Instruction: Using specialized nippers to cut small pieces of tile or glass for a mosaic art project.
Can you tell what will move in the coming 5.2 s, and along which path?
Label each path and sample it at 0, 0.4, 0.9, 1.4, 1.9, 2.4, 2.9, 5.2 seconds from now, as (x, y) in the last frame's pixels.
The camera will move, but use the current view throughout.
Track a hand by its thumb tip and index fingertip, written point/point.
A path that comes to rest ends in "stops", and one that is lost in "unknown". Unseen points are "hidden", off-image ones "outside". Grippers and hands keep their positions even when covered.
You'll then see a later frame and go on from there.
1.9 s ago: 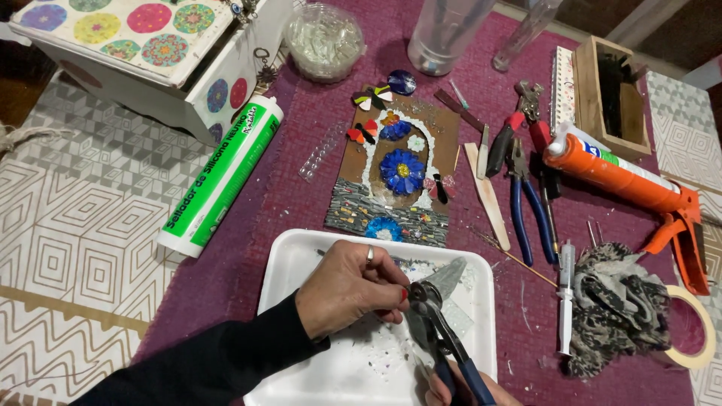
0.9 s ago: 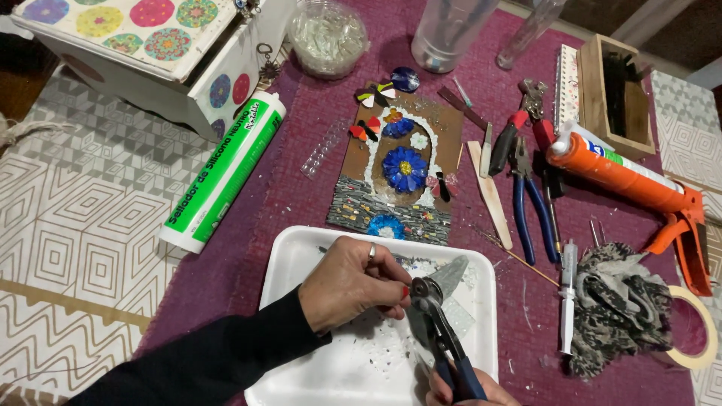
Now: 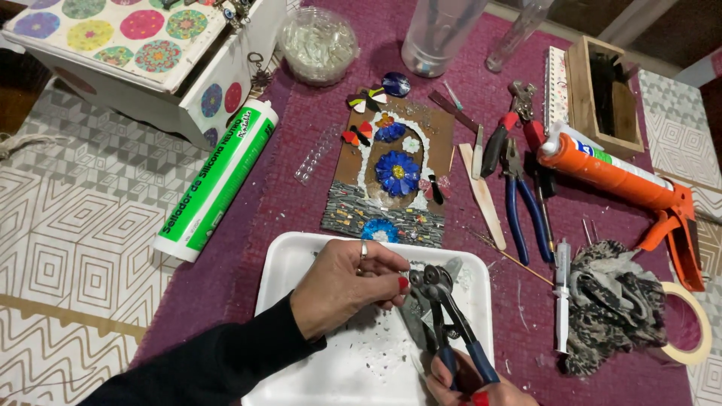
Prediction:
tiny clear glass piece: (406, 276) (405, 277) (404, 278) (403, 279) (406, 280) (413, 275) (412, 292) hidden
left hand: (398, 277)/(405, 269) (385, 249)/(402, 268) (380, 239)/(400, 267) (397, 285)/(403, 264) (398, 287)/(402, 277) (402, 280)/(414, 268) (401, 291)/(401, 286) (432, 86)/(440, 79)
right hand: (428, 390)/(448, 382) (433, 390)/(449, 381) (447, 383)/(450, 380) (465, 395)/(445, 378) (465, 395)/(448, 379) outside/(448, 381) (452, 371)/(445, 395) unknown

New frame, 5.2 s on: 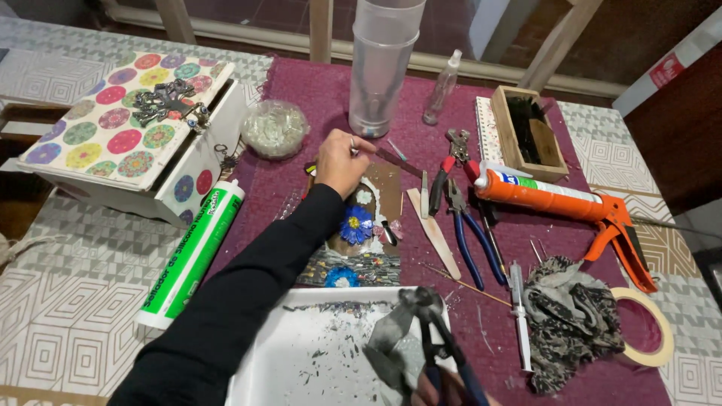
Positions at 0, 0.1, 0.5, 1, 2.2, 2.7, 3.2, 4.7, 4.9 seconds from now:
blue-handled wheeled mosaic nippers: hidden (469, 337) (496, 314) (482, 315) hidden (410, 382) (410, 382) (418, 366) (418, 366)
left hand: (364, 154)/(369, 148) (352, 168)/(356, 160) (343, 324)/(349, 321) (391, 359)/(371, 338) (352, 334)/(355, 329) (354, 342)/(354, 338) (353, 345)/(355, 340) (344, 319)/(347, 317) (352, 331)/(351, 330)

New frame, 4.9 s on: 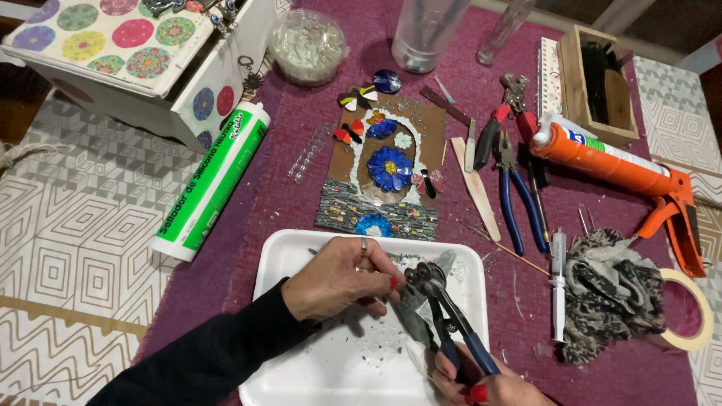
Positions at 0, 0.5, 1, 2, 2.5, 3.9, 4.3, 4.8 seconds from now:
tiny clear glass piece: (400, 285) (403, 281) (406, 284) (403, 274) (407, 269) (405, 281) stops
right hand: (465, 394)/(454, 374) (478, 402)/(451, 384) outside/(450, 385) (474, 401)/(459, 373) (472, 403)/(455, 374) outside/(446, 387) outside/(448, 387) outside/(450, 390)

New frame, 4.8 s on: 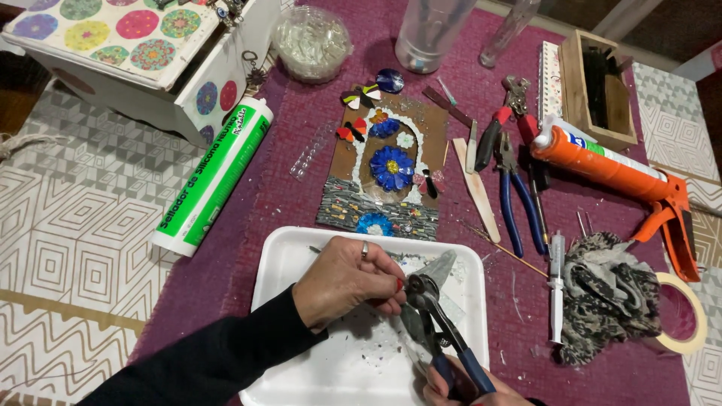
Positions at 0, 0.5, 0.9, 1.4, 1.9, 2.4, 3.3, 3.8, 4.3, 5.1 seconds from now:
left hand: (397, 282)/(398, 280) (395, 285)/(397, 282) (393, 286)/(396, 282) (391, 290)/(390, 282) (390, 296)/(391, 290) stops

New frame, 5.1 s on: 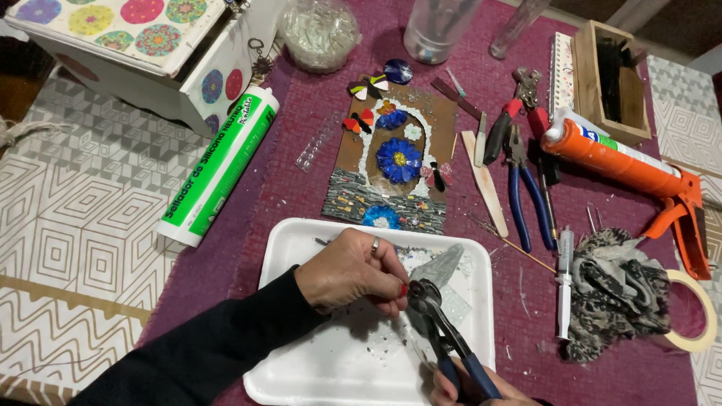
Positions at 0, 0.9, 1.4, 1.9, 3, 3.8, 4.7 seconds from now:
blue-handled wheeled mosaic nippers: (444, 337) (451, 329) (447, 331) (447, 335) (447, 333) (465, 314) (478, 305)
left hand: (398, 290)/(397, 281) (405, 279)/(416, 270) (406, 281)/(406, 277) (406, 287)/(406, 281) (405, 287)/(406, 282) (400, 246)/(418, 263) (399, 192)/(403, 188)
right hand: outside/(455, 391) outside/(450, 385) outside/(444, 387) outside/(447, 389) outside/(455, 390) (482, 392)/(467, 371) (496, 383)/(473, 357)

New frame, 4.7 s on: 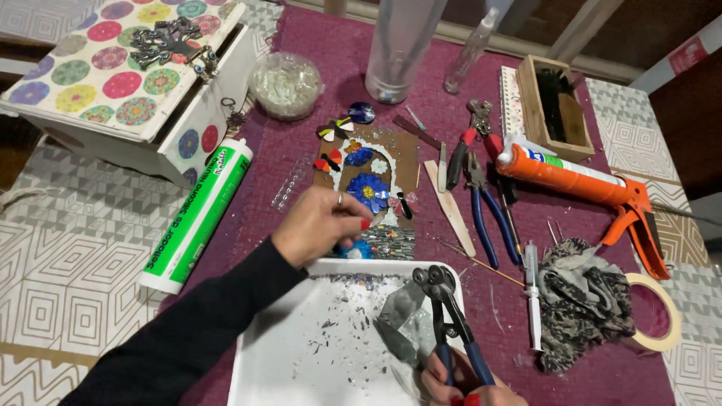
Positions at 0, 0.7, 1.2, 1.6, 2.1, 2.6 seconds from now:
blue-handled wheeled mosaic nippers: (449, 325) (469, 306) (478, 301) (492, 311) (499, 298) (493, 303)
left hand: (364, 224)/(368, 220) (411, 150)/(416, 146) (415, 138)/(411, 138) (390, 179)/(398, 176) (392, 310)/(376, 302) (391, 320)/(368, 301)
right hand: (472, 402)/(450, 378) (488, 380)/(456, 355) (498, 375)/(466, 350) (509, 371)/(476, 359) (517, 378)/(482, 347) (510, 382)/(473, 349)

